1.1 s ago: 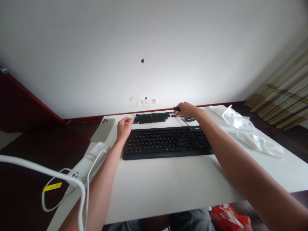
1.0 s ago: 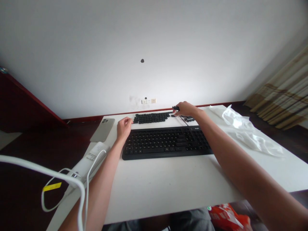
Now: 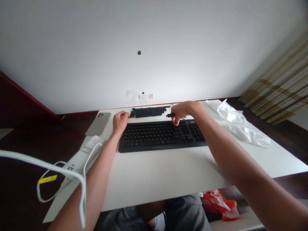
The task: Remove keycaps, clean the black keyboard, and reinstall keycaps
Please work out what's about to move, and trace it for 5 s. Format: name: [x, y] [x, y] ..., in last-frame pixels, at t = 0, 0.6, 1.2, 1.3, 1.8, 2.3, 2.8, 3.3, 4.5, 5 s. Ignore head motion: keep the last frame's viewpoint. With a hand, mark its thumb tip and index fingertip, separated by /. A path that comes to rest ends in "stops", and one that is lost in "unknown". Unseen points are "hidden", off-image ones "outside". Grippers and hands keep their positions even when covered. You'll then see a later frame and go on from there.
black pen-shaped keyboard cleaning tool: [172, 115] [171, 117] [171, 117] [171, 117] [171, 118] [170, 117] [171, 117] [169, 116] [171, 117] [172, 101]
right hand: [177, 126]/[176, 124] [177, 130]/[175, 124] [177, 129]/[176, 125] [177, 129]/[176, 125] [178, 128]/[176, 125] [178, 128]/[175, 125] [177, 127]/[174, 123] [176, 127]/[172, 121] [175, 128]/[174, 122] [172, 104]/[170, 102]

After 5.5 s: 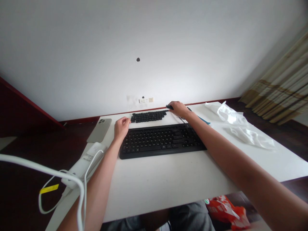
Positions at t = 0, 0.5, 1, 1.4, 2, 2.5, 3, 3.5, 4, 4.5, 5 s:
black pen-shaped keyboard cleaning tool: [170, 107] [171, 108] [171, 109] [176, 108] [181, 121] [180, 121] [179, 124] stops
small black keycap: [166, 111] [166, 111] [167, 112] [168, 113] [173, 126] [173, 127] stops
right hand: [170, 110]/[167, 108] [168, 112]/[167, 110] [168, 112]/[168, 111] [171, 113]/[170, 112] [175, 127]/[174, 125] [175, 127]/[174, 126] [173, 128]/[174, 128] [177, 127]/[176, 128] [173, 126]/[173, 127] stops

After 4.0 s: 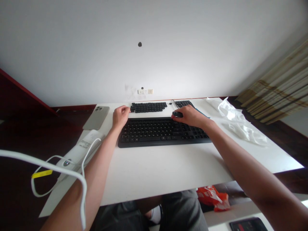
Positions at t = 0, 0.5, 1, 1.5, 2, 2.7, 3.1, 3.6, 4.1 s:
black pen-shaped keyboard cleaning tool: [179, 115] [178, 115] [178, 115] [177, 115] [174, 116] [173, 100] [183, 102] [184, 113] [185, 113]
small black keycap: [170, 103] [170, 103] [170, 103] [170, 103] [170, 103] [170, 102] [175, 103] [176, 117] [176, 117]
right hand: [173, 118]/[174, 119] [173, 119]/[173, 119] [174, 119]/[172, 119] [172, 118]/[177, 120] [172, 118]/[175, 119] [170, 103]/[171, 103] [175, 105]/[175, 105] [177, 118]/[176, 118] [178, 118]/[177, 117]

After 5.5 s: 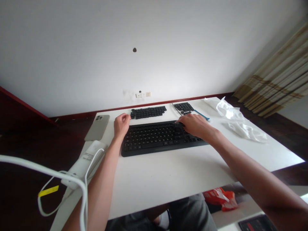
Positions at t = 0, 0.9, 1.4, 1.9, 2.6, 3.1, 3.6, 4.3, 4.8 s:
black pen-shaped keyboard cleaning tool: [180, 124] [181, 121] [178, 120] [174, 110] [161, 119] stops
wide black keycap: [133, 118] [133, 118] [133, 118] [133, 118] [130, 119] [131, 119] [130, 136] [128, 147] [128, 149]
left hand: [129, 117]/[130, 121] [130, 116]/[131, 120] [131, 118]/[131, 123] [127, 119]/[128, 118] [130, 120]/[127, 116] [129, 121]/[128, 119] [132, 137]/[131, 136] [129, 147]/[132, 143] [125, 149]/[129, 148]
right hand: [186, 125]/[180, 125] [178, 123]/[176, 124] [177, 121]/[176, 123] [168, 107]/[163, 105] [161, 110]/[154, 121] [162, 108]/[155, 120] [162, 107]/[155, 120] [160, 109]/[154, 120] [159, 109]/[154, 120]

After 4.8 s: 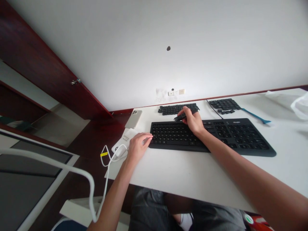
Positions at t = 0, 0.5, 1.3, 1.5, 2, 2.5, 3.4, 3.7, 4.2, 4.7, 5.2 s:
black pen-shaped keyboard cleaning tool: [186, 114] [185, 115] [185, 115] [184, 115] [184, 115] [183, 116] [180, 118] [171, 120] [168, 123] [175, 114] [178, 113]
left hand: [150, 138]/[153, 138] [150, 138]/[153, 138] [151, 137]/[154, 138] [151, 137]/[154, 138] [151, 138]/[155, 138] [149, 141]/[154, 141] [149, 137]/[152, 134] [149, 138]/[151, 133] [148, 138]/[151, 134] [151, 129]/[151, 125] [155, 114]/[160, 110]
right hand: [183, 105]/[178, 116] [182, 106]/[177, 116] [182, 106]/[177, 116] [182, 107]/[177, 117] [182, 106]/[177, 117] [180, 107]/[176, 118] [172, 113]/[172, 120] [164, 124]/[163, 121] [161, 128]/[161, 128] [173, 118]/[177, 123] [172, 116]/[176, 122]

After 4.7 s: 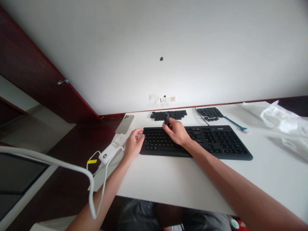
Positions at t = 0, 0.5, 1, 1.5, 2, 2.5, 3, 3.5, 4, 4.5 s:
wide black keycap: [153, 117] [151, 117] [148, 121] [146, 122] [147, 129] [147, 129] [147, 136] [146, 137] stops
left hand: [143, 135]/[143, 131] [148, 119]/[152, 116] [148, 121]/[151, 120] [148, 123]/[149, 123] [148, 131]/[149, 132] [147, 131]/[151, 129] [145, 137]/[149, 137] [145, 140]/[147, 139] [146, 139]/[148, 140] [146, 135]/[149, 129]

